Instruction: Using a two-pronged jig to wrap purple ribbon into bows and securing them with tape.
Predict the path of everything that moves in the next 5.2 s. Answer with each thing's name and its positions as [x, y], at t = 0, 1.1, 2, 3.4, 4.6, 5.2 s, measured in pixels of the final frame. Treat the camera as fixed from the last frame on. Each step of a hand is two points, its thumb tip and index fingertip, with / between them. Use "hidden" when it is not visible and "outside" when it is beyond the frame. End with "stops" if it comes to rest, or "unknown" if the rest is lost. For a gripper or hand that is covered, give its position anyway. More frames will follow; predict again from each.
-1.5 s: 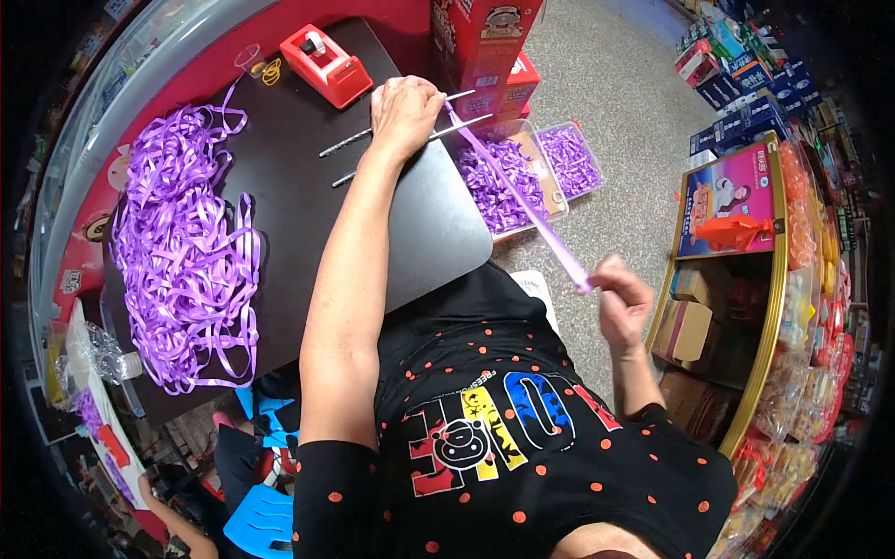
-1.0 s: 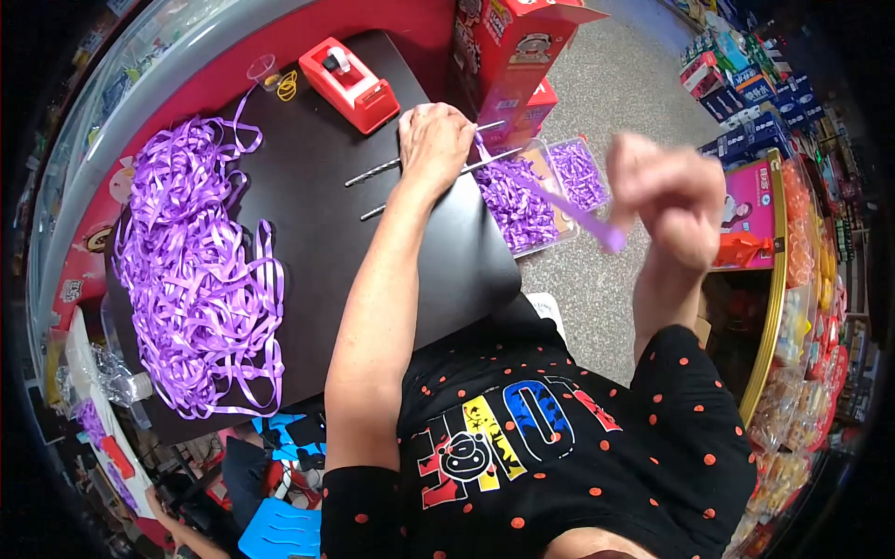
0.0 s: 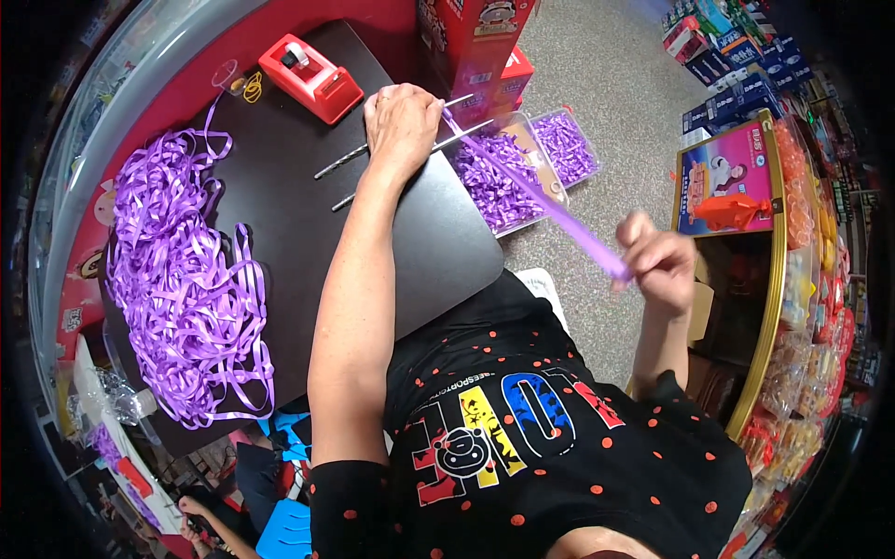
purple ribbon strip: [538, 196] [415, 112] [481, 159] [450, 128] [455, 124] [457, 120]
left hand: [440, 103]/[431, 104] [410, 129]/[411, 114] [424, 123]/[436, 104] [380, 95]/[389, 72] [453, 130]/[476, 141] [459, 128]/[483, 140]
right hand: [638, 282]/[633, 267] [404, 57]/[388, 67] [570, 201]/[538, 174] [481, 128]/[460, 121] [354, 44]/[350, 46] [334, 55]/[342, 57]

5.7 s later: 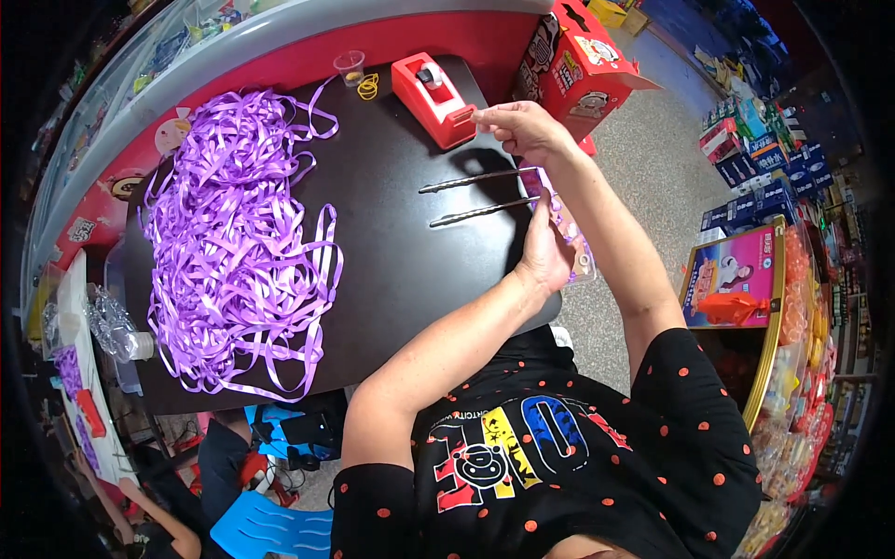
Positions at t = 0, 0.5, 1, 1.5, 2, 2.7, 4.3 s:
piece of clear tape: [471, 116] [527, 155] [577, 196] [573, 206] [574, 212] [545, 185] hidden
left hand: [546, 186]/[568, 181] [551, 183]/[578, 181] [566, 203]/[564, 190] [572, 212]/[564, 194] [570, 212]/[558, 193] [577, 218]/[558, 191] [570, 229]/[558, 206]
right hand: [476, 115]/[476, 121] [500, 128]/[508, 120] [580, 194]/[574, 210] [582, 206]/[576, 218] [583, 221]/[577, 219] [546, 181]/[549, 182] [535, 193]/[526, 195]

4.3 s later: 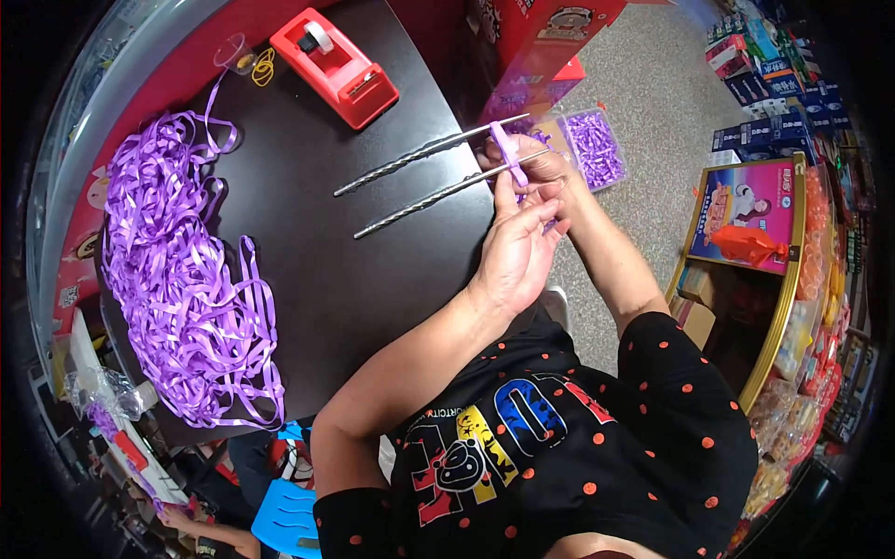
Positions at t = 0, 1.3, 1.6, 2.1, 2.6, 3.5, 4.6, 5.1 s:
purple ribbon strip: hidden hidden hidden hidden hidden hidden [320, 365] [373, 334]
left hand: [547, 202]/[530, 168] [541, 198]/[520, 152] [537, 198]/[526, 157] [536, 198]/[528, 160] [535, 194]/[530, 157] [538, 217]/[499, 166] [434, 369]/[426, 348] [281, 339]/[287, 306]
right hand: [501, 147]/[490, 150] [523, 127]/[518, 138] [495, 149]/[488, 153] [520, 132]/[523, 137] [524, 153]/[509, 145] [509, 105]/[515, 91] [449, 360]/[417, 324] [501, 336]/[495, 315]

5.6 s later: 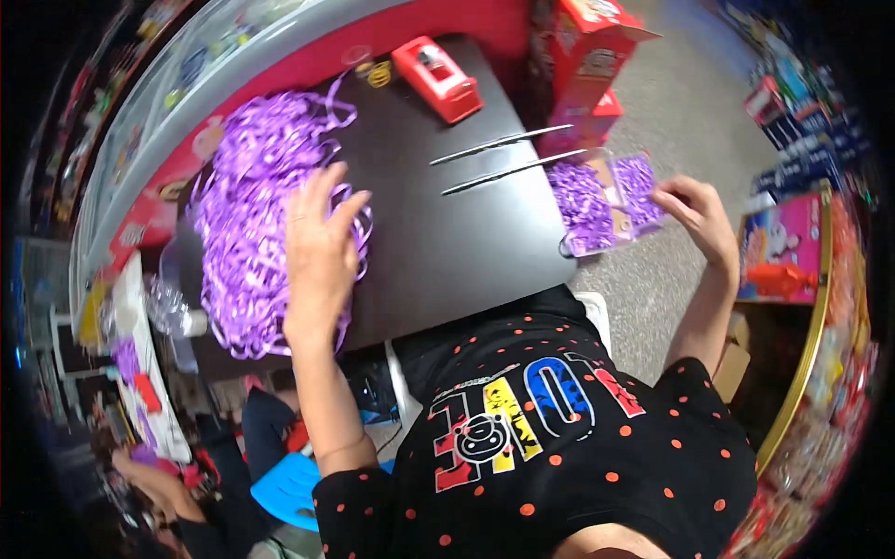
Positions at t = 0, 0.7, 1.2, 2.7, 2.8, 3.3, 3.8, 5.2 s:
purple ribbon strip: [594, 235] [618, 132] [550, 139] [532, 160] [531, 162] [536, 184] [540, 189] [593, 157]
left hand: [340, 233]/[360, 201] [612, 126]/[608, 131] [548, 128]/[537, 123] [536, 137]/[528, 134] stops
right hand: [655, 195]/[658, 198] [631, 132]/[622, 133] [559, 145]/[552, 148] [533, 185]/[533, 183] [535, 192]/[536, 191] [541, 232]/[539, 236] [551, 248]/[558, 234] [710, 179]/[682, 112]

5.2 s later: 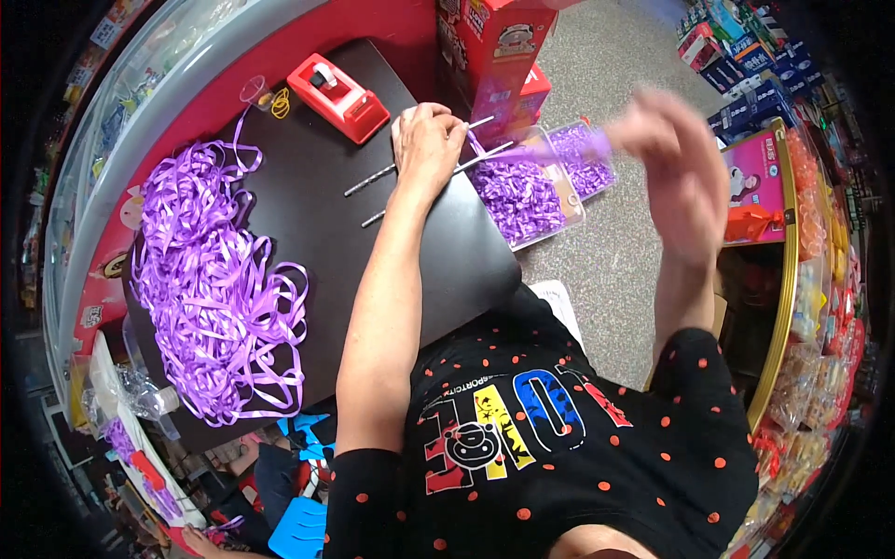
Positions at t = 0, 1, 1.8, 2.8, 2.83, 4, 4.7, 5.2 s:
purple ribbon strip: [529, 152] [497, 188] [476, 110] [479, 145] [482, 146] [477, 145] [480, 140] [476, 146]
piece of clear tape: hidden hidden hidden hidden hidden [356, 75] [356, 68] [381, 95]
left hand: [466, 127]/[457, 124] [453, 142]/[464, 127] [447, 130]/[445, 94] [449, 124]/[460, 110] [458, 134]/[466, 120] [477, 153]/[507, 146] [479, 147]/[505, 158] [475, 147]/[509, 131]
right hand: [678, 179]/[635, 95] [555, 224]/[532, 214] [533, 37]/[487, 30] [523, 160]/[505, 165] [522, 158]/[505, 164] [358, 74]/[370, 82] [363, 64]/[374, 68] [383, 97]/[394, 104]

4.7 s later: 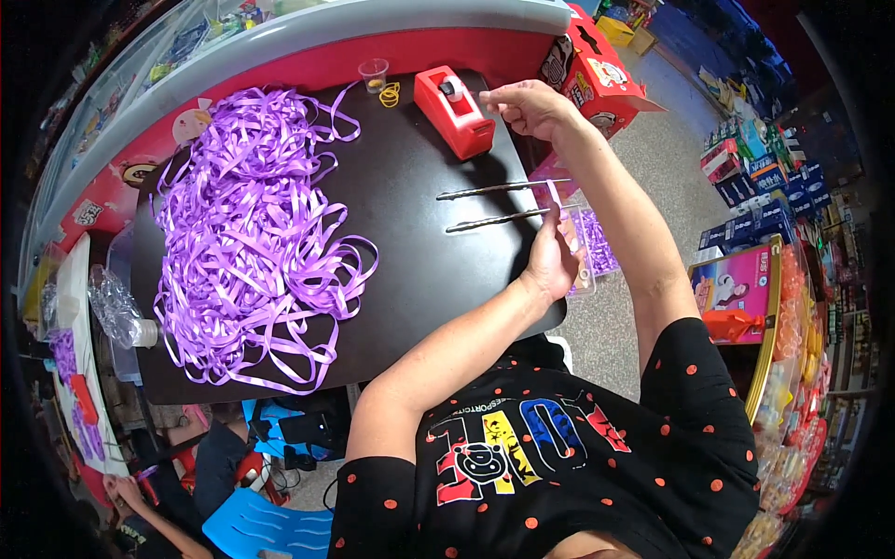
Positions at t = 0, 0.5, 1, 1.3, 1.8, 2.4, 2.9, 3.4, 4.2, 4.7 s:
piece of clear tape: [475, 96] [484, 128] [563, 175] [575, 215] [578, 224] [578, 229] [555, 196] [547, 199] hidden hidden
left hand: [552, 200]/[569, 215] [556, 198]/[580, 194] [561, 209]/[577, 205] [573, 220]/[572, 206] [578, 227]/[574, 206] [575, 227]/[567, 207] [577, 231]/[560, 204] [580, 232]/[566, 205] [578, 240]/[557, 214] [576, 240]/[559, 218]
right hand: [483, 95]/[489, 103] [487, 130]/[490, 139] [567, 166]/[559, 178] [585, 223]/[580, 223] [586, 228]/[578, 225] [587, 240]/[580, 234] [563, 195]/[561, 200] [551, 199]/[558, 196] [546, 202]/[529, 203] [544, 206]/[532, 208]

